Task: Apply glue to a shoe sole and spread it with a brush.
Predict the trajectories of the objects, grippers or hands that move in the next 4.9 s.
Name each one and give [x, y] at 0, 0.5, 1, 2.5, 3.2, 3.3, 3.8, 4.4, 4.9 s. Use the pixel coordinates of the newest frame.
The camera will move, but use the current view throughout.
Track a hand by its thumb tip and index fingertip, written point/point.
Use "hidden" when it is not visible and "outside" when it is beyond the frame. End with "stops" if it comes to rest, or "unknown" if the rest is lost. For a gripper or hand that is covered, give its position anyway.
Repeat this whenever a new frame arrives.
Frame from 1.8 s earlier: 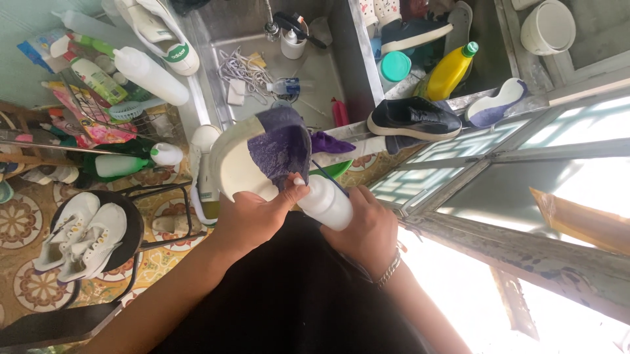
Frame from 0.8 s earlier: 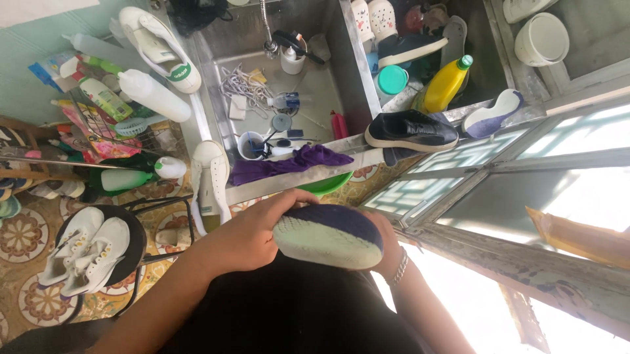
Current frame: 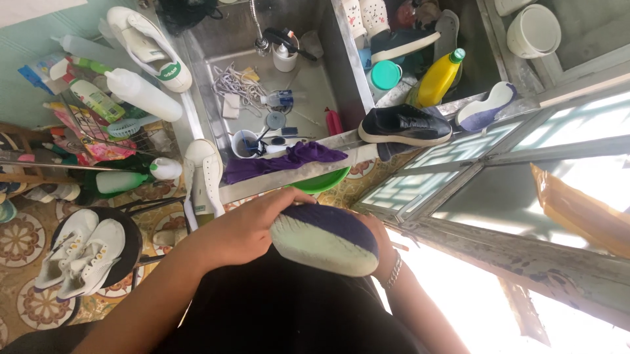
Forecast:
white and purple shoe sole: [323, 239] [262, 165] [260, 198] [263, 234] stops
white plastic squeeze bottle: hidden [319, 226] [349, 205] [343, 152] [359, 137] [364, 134] [383, 133] [410, 121] [382, 155]
thin blue-handled paintbrush: hidden hidden hidden [391, 161] [409, 149] [413, 146] [436, 147] [468, 132] [440, 149]
left hand: [276, 230]/[310, 202] [292, 212]/[293, 197] [277, 209]/[300, 212] [264, 209]/[279, 174] [281, 227]/[287, 181] [282, 229]/[290, 182] [280, 230]/[287, 181] [284, 238]/[296, 188] [279, 236]/[288, 186]
right hand: [329, 251]/[328, 226] [323, 254]/[327, 225] [330, 219]/[351, 187] [373, 136]/[362, 104] [371, 122]/[377, 91] [375, 120]/[383, 87] [416, 118]/[408, 88] [437, 90]/[439, 77] [412, 124]/[411, 112]

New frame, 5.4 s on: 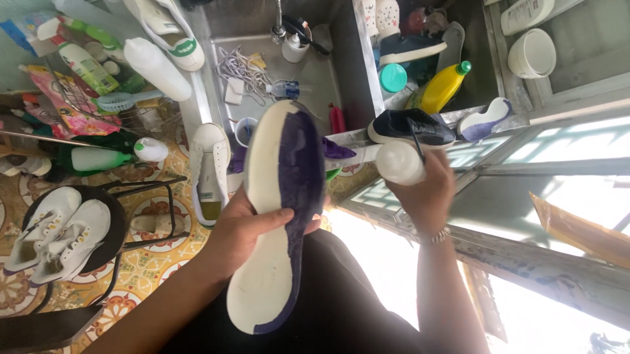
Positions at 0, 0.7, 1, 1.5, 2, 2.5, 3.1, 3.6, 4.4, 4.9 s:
white and purple shoe sole: [278, 214] [292, 222] [299, 220] [301, 217] [298, 218] [300, 218] [305, 221] [297, 230] stops
white plastic squeeze bottle: [401, 163] [385, 160] [386, 161] [391, 158] stops
thin blue-handled paintbrush: [420, 152] [406, 173] [396, 181] [464, 250] [399, 207] [403, 176] [395, 188] [376, 208] [384, 215] [392, 214]
left hand: [294, 214]/[303, 176] [304, 219]/[306, 183] [308, 216]/[311, 181] [308, 208]/[310, 176] [307, 210]/[308, 171] [310, 210]/[313, 172] [316, 214]/[321, 178] [307, 223]/[314, 190] [314, 225]/[322, 193] [311, 224]/[316, 196]
right hand: [384, 171]/[409, 148] [363, 159]/[384, 152] [376, 181]/[403, 162] [446, 226]/[429, 207] [369, 189]/[379, 188] [380, 166]/[389, 164] [370, 174]/[381, 180] [358, 194]/[367, 203] [367, 198]/[376, 214] [376, 195]/[381, 207]

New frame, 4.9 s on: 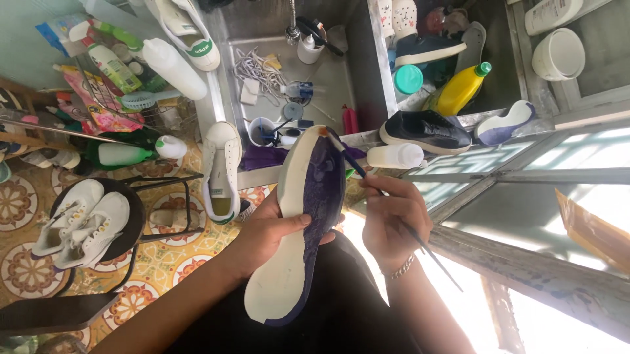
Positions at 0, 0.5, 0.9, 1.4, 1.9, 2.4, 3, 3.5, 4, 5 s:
thin blue-handled paintbrush: [390, 206] [413, 212] [401, 205] [409, 185] [412, 189] [418, 193] [412, 187] [414, 186] [410, 197] [402, 208]
left hand: [310, 215]/[317, 188] [308, 211]/[316, 184] [310, 210]/[317, 178] [314, 218]/[329, 181] [315, 220]/[327, 179] [314, 215]/[323, 178] [315, 213]/[325, 174] [315, 220]/[332, 178] [317, 219]/[335, 184] [299, 220]/[311, 188]
right hand: [374, 187]/[378, 199] [391, 197]/[398, 206] [378, 192]/[389, 198] [386, 167]/[400, 175] [385, 168]/[397, 176] [397, 175]/[412, 185] [390, 169]/[406, 178] [392, 164]/[405, 176] [380, 178]/[391, 189] [380, 185]/[389, 195]

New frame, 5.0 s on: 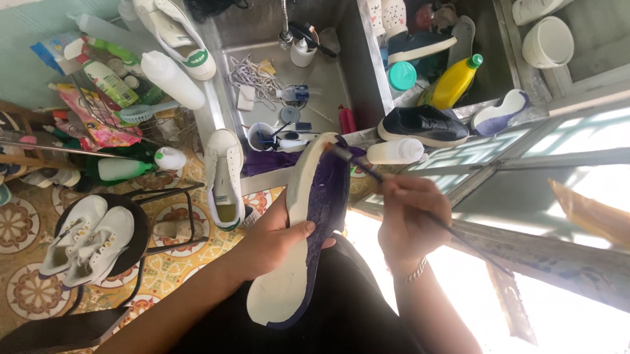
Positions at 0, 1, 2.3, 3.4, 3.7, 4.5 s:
white and purple shoe sole: [303, 229] [276, 222] [303, 223] [312, 216] stops
thin blue-handled paintbrush: [415, 206] [379, 238] [415, 209] [434, 213] [437, 216] [432, 221]
left hand: [313, 224]/[322, 192] [285, 215]/[298, 173] [310, 217]/[318, 176] [319, 212]/[326, 170] [322, 212]/[327, 173] [321, 212]/[323, 166]
right hand: [391, 185]/[401, 194] [350, 208]/[357, 222] [391, 184]/[402, 199] [402, 202]/[414, 207] [403, 198]/[411, 205] [394, 198]/[410, 206]

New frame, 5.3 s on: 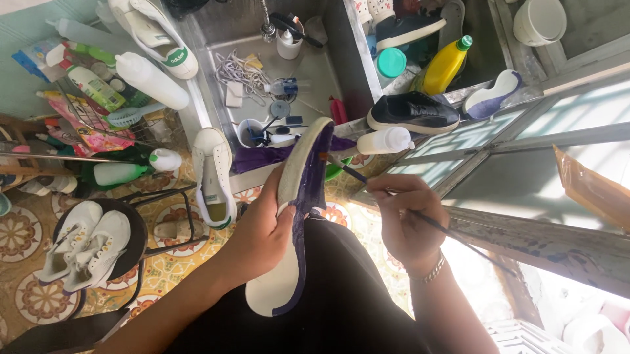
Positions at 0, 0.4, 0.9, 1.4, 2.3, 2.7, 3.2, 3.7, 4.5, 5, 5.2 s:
thin blue-handled paintbrush: [413, 211] [408, 222] [420, 213] [413, 213] [421, 204] [414, 207] [409, 206] [419, 210] [425, 216] [394, 220] [420, 215]
right hand: [381, 192]/[393, 200] [373, 207]/[384, 215] [384, 199]/[399, 206] [374, 208]/[390, 212] [391, 192]/[409, 196] [385, 195]/[403, 199] [371, 196]/[390, 197] [379, 194]/[395, 197] [394, 204]/[408, 210] [372, 215]/[386, 217] [389, 202]/[403, 208]

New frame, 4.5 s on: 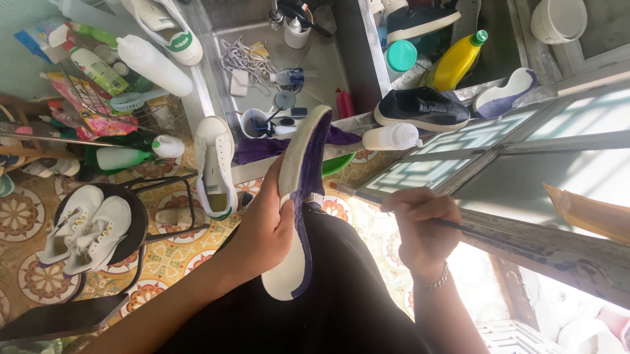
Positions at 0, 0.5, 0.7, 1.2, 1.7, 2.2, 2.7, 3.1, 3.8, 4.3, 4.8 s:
white and purple shoe sole: [296, 202] [299, 204] [300, 206] [300, 205] [299, 206] [300, 208] [300, 212] [300, 211] [302, 212] [306, 216] [306, 221]
thin blue-handled paintbrush: [433, 218] [400, 222] [428, 218] [406, 223] [434, 211] [421, 208] [424, 210] [402, 224] [404, 223] [407, 217] [444, 214]
left hand: [290, 203]/[292, 148] [294, 205]/[294, 150] [293, 206]/[294, 152] [297, 207]/[297, 154] [295, 209]/[292, 158] [298, 211]/[297, 160] [299, 213]/[300, 161] [305, 212]/[306, 166] [307, 214]/[315, 178] [310, 222]/[324, 178] [316, 217]/[326, 174]
right hand: [401, 205]/[415, 212] [378, 215]/[392, 219] [396, 203]/[410, 209] [376, 214]/[392, 221] [400, 192]/[412, 200] [384, 188]/[393, 198] [392, 192]/[406, 199] [372, 209]/[387, 221] [373, 214]/[387, 222] [367, 205]/[383, 217] [423, 197]/[440, 210]

